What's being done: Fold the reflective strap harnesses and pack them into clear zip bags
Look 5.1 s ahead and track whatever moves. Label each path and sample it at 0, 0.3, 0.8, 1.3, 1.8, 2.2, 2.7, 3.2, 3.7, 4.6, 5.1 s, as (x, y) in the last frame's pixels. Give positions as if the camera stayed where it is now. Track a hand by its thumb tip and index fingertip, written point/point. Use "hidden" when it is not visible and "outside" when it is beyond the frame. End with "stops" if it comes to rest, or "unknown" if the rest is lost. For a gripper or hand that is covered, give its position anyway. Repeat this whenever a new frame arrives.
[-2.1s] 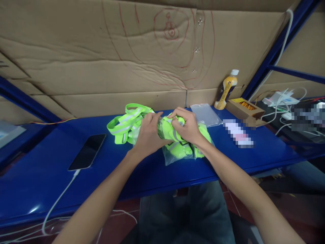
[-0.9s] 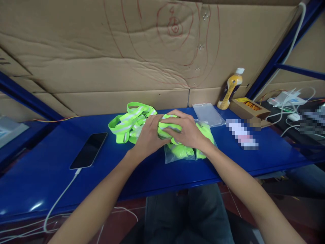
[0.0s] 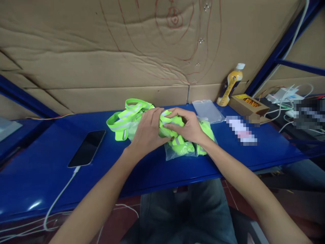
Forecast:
neon green reflective strap harness: (171, 126) (168, 127) (169, 123) (170, 128) (168, 124) (168, 127) (168, 124) (168, 125) (165, 125) (166, 127) (160, 125)
clear zip bag: (160, 127) (157, 128) (157, 125) (162, 128) (157, 124) (158, 128) (156, 126) (158, 128) (154, 126) (161, 125) (159, 122)
left hand: (169, 135)/(166, 111) (167, 132)/(163, 111) (165, 128)/(161, 111) (168, 131)/(166, 116) (172, 139)/(164, 109) (174, 138)/(169, 113) (174, 137)/(165, 111) (175, 145)/(168, 102) (165, 135)/(161, 111) (165, 137)/(165, 116) (165, 130)/(160, 110)
right hand: (163, 126)/(166, 121) (160, 126)/(162, 124) (167, 118)/(174, 115) (165, 121)/(166, 121) (164, 122)/(165, 118) (161, 126)/(164, 125) (164, 121)/(165, 114) (161, 124)/(173, 113) (162, 126)/(162, 117) (168, 130)/(163, 125) (165, 133)/(160, 122)

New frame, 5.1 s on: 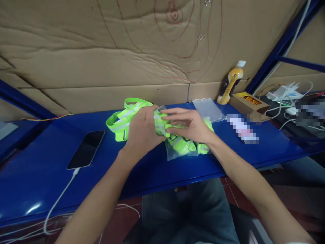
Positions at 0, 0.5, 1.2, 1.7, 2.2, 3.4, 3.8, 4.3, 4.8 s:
neon green reflective strap harness: (161, 124) (159, 128) (159, 122) (170, 126) (170, 129) (166, 130) (166, 129) (167, 129) (169, 132)
clear zip bag: (160, 121) (160, 124) (162, 115) (169, 122) (169, 125) (166, 126) (166, 125) (167, 126) (169, 128)
left hand: (166, 129)/(161, 109) (163, 127)/(162, 109) (169, 127)/(161, 105) (177, 118)/(173, 113) (164, 103)/(167, 105) (155, 102)/(158, 109) (153, 103)/(154, 109) (156, 103)/(159, 109) (161, 105)/(163, 110)
right hand: (166, 132)/(162, 121) (161, 130)/(161, 136) (158, 106)/(160, 116) (183, 103)/(181, 98) (164, 117)/(172, 119) (174, 108)/(178, 109) (178, 104)/(179, 109) (172, 110)/(174, 108) (170, 110)/(172, 109)

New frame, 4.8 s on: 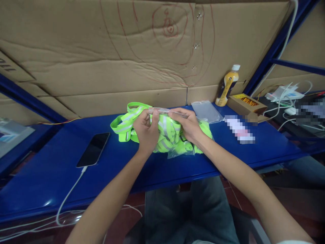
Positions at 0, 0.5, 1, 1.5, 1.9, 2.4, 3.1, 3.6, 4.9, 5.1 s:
neon green reflective strap harness: (165, 132) (165, 134) (165, 135) (174, 116) (186, 95) (177, 109) stops
clear zip bag: (165, 129) (165, 130) (165, 132) (174, 114) (187, 94) (177, 109) stops
clear zip bag: (207, 111) (207, 111) (207, 111) (207, 111) (205, 112) (205, 112) (200, 93) (175, 113) (179, 116) (179, 116)
neon green reflective strap harness: (129, 119) (129, 119) (129, 119) (129, 119) (129, 119) (129, 119) (129, 119) (129, 119) (144, 122) (148, 116)
left hand: (159, 108)/(160, 113) (160, 110)/(161, 114) (163, 111)/(162, 114) (140, 105)/(153, 102) (190, 142)/(189, 128) (187, 137)/(185, 124) (173, 118)/(174, 115) (155, 108)/(155, 105) (151, 119)/(155, 115) (142, 103)/(142, 102)
right hand: (167, 113)/(169, 112) (166, 115)/(169, 115) (166, 114)/(169, 116) (176, 104)/(179, 104) (187, 83)/(192, 85) (196, 106)/(207, 102) (196, 93)/(205, 90) (185, 113)/(190, 106) (192, 108)/(192, 110) (193, 101)/(194, 104)

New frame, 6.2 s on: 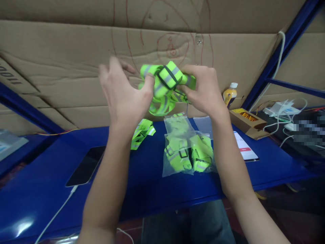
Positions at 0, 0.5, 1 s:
neon green reflective strap harness: (165, 87) (162, 105) (167, 113)
left hand: (148, 77)/(135, 71) (168, 90)/(160, 79) unknown
right hand: (177, 86)/(176, 86) (169, 90)/(156, 77) (174, 91)/(168, 87)

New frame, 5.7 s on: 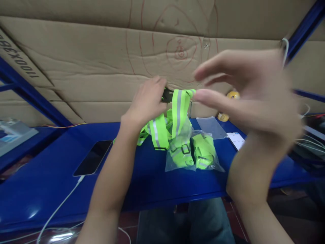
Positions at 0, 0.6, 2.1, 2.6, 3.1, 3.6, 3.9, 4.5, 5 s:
neon green reflective strap harness: (169, 119) (172, 115) (173, 119) (177, 95) (166, 121) (178, 122) (179, 122) (178, 123) (172, 121)
left hand: (165, 102)/(168, 95) (175, 100)/(175, 86) (167, 88)/(163, 84) (61, 72)/(53, 79) unknown

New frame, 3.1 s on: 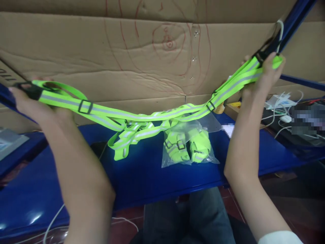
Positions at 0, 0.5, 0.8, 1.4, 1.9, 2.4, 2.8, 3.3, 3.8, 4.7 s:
neon green reflective strap harness: (160, 118) (171, 119) (171, 118) (171, 119) (164, 118) (165, 121) (163, 118) (162, 130) (173, 120) (169, 128)
right hand: (268, 54)/(270, 58) (178, 80)/(183, 75) (174, 86)/(182, 81) (168, 92)/(173, 88) (159, 99)/(161, 87) (171, 100)/(170, 97) (171, 88)/(163, 85) (175, 128)/(174, 104) (195, 113)/(184, 105) (181, 125)/(176, 117)

